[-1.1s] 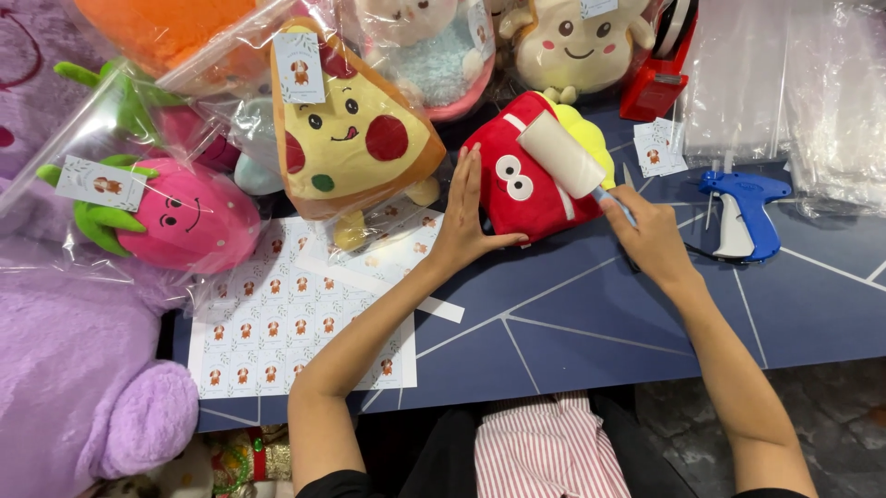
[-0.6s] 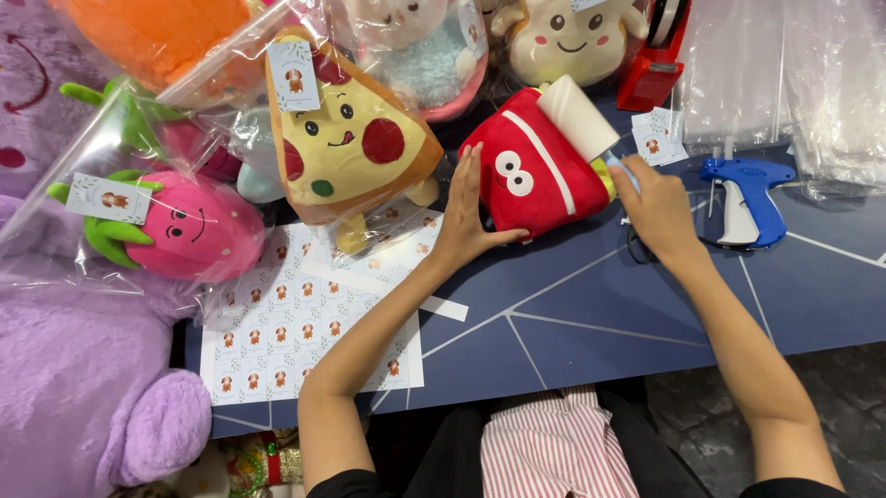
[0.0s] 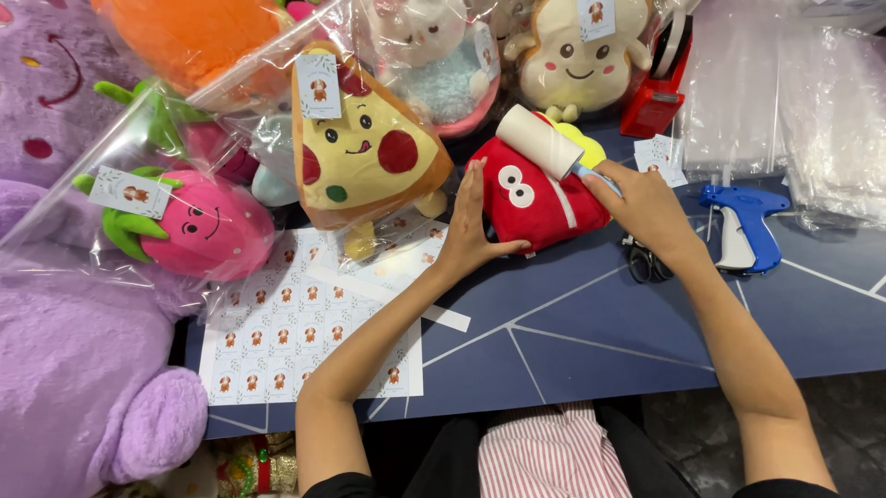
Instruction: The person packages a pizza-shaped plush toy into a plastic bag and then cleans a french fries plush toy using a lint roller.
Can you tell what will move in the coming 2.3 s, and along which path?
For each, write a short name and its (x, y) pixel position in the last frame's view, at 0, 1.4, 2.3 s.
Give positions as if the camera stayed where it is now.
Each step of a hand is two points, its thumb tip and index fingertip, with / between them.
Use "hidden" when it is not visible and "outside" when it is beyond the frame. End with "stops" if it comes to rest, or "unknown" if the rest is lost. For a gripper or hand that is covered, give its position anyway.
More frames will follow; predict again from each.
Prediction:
white lint roller with blue handle: (548, 147) (584, 155) (589, 156)
right hand: (583, 176)/(585, 181) (607, 200)/(620, 203) (617, 200)/(626, 207)

